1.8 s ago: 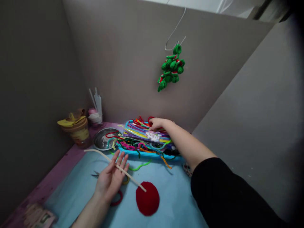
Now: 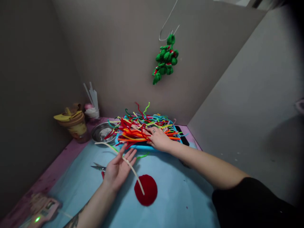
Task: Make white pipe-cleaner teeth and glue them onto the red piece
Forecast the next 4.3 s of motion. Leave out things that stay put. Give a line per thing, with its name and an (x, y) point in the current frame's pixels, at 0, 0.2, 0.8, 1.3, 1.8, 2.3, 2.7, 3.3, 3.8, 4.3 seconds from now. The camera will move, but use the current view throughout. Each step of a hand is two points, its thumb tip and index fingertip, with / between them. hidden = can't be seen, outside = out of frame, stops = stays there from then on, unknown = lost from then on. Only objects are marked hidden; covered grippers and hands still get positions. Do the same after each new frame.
white pipe cleaner: (126, 160) (125, 160) (130, 161) (125, 164) (118, 181) (118, 179) (120, 180) (117, 185) (123, 192) (113, 190)
looped red pipe cleaner: hidden hidden hidden (151, 188) (151, 188) (152, 128) (147, 112) stops
left hand: (123, 153)/(125, 144) (124, 152)/(126, 143) (127, 152)/(129, 144) (119, 155)/(124, 153) (111, 173)/(114, 170) (114, 173)/(117, 166) (114, 175)/(120, 166) (113, 177)/(119, 172) (118, 180)/(122, 174) (118, 191)/(107, 180)
right hand: (147, 143)/(143, 134) (151, 144)/(144, 138) (150, 143)/(144, 132) (170, 125)/(165, 123) (156, 153)/(155, 150) (155, 131)/(160, 138) (172, 133)/(170, 135) (159, 139)/(156, 139) (170, 127)/(170, 126) (198, 125)/(200, 128)

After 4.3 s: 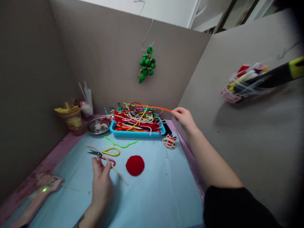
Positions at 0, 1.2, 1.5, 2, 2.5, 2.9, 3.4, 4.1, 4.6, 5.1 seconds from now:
white pipe cleaner: (108, 162) (107, 146) (107, 146) (107, 146) (107, 146) (107, 146) (110, 159) (109, 151) (108, 159) (107, 162)
orange pipe cleaner: (157, 108) (176, 150) (177, 148) (176, 146) (176, 146) (174, 144) hidden hidden hidden hidden
left hand: (112, 162)/(103, 155) (165, 144)/(166, 146) (165, 142)/(166, 143) (169, 140)/(169, 141) (167, 138)/(168, 138) (153, 140)/(153, 138) (119, 152)/(121, 148) (131, 158)/(132, 159) (130, 159)/(132, 159) (132, 161)/(135, 157)
right hand: (171, 112)/(173, 114) (177, 148)/(176, 149) (178, 147)/(176, 147) (177, 143)/(175, 143) (177, 143)/(175, 143) (179, 148)/(176, 147) (152, 119)/(151, 116) (140, 165)/(134, 158) (141, 162)/(137, 162) (141, 162)/(139, 165)

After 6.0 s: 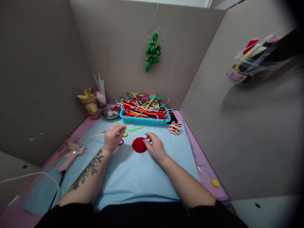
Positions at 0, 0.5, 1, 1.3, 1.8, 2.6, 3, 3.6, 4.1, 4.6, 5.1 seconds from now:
white pipe cleaner: (105, 133) (65, 122) (76, 92) (79, 85) (93, 69) (120, 149) (116, 143) (120, 145) (121, 144) (123, 144) (124, 143)
left hand: (123, 130)/(124, 128) (100, 112)/(95, 111) (104, 90)/(100, 89) (104, 85)/(102, 85) (126, 73)/(123, 74) (142, 138)/(143, 140) (140, 136)/(142, 136) (142, 137)/(142, 136) (143, 138)/(143, 137) (144, 140)/(145, 139) (144, 139)/(146, 140)
right hand: (145, 140)/(144, 136) (142, 144)/(139, 144) (143, 144)/(140, 144) (143, 145)/(140, 143) (147, 136)/(148, 126) (150, 138)/(145, 134) (148, 139)/(144, 135) (148, 139)/(145, 134) (148, 139)/(145, 136) stops

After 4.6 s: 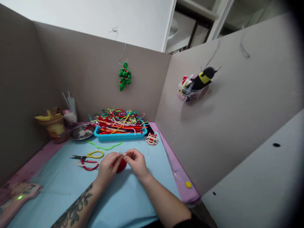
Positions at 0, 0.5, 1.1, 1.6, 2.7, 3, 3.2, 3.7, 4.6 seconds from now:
white pipe cleaner: (97, 168) (99, 167) (98, 167) (99, 168) (102, 141) (119, 161) (116, 164) (123, 153) (89, 161)
right hand: (125, 158)/(126, 154) (126, 157)/(124, 153) (127, 156)/(125, 154) (129, 155)/(125, 153) (126, 160)/(122, 161) (124, 160)/(120, 162) (124, 161)/(120, 163) (127, 155)/(124, 155) (129, 154)/(125, 154)

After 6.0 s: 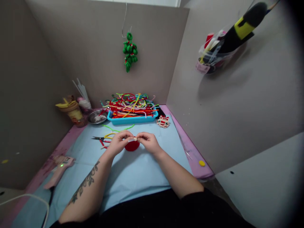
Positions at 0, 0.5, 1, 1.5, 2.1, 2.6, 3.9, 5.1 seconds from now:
thin grey rod: hidden (146, 138) (159, 146) (143, 145) hidden hidden hidden hidden

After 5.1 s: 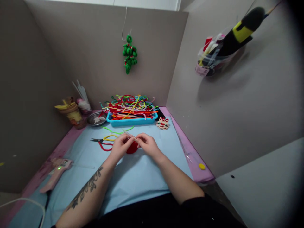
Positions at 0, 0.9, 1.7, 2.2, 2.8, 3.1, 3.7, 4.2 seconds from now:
white pipe cleaner: (133, 137) (133, 136) (135, 136) (109, 150) (109, 135) (133, 145) (127, 145) (135, 137)
left hand: (134, 139)/(133, 142) (133, 139)/(134, 140) (133, 140)/(134, 138) (134, 142)/(134, 142) (132, 141)/(133, 142) (131, 142)/(133, 144) (132, 144)/(131, 145) (134, 139)/(134, 140)
right hand: (135, 139)/(136, 140) (136, 139)/(136, 139) (137, 137)/(137, 136) (140, 137)/(137, 136) (138, 142)/(133, 142) (136, 145)/(132, 147) (136, 145)/(134, 144) (138, 137)/(137, 137)

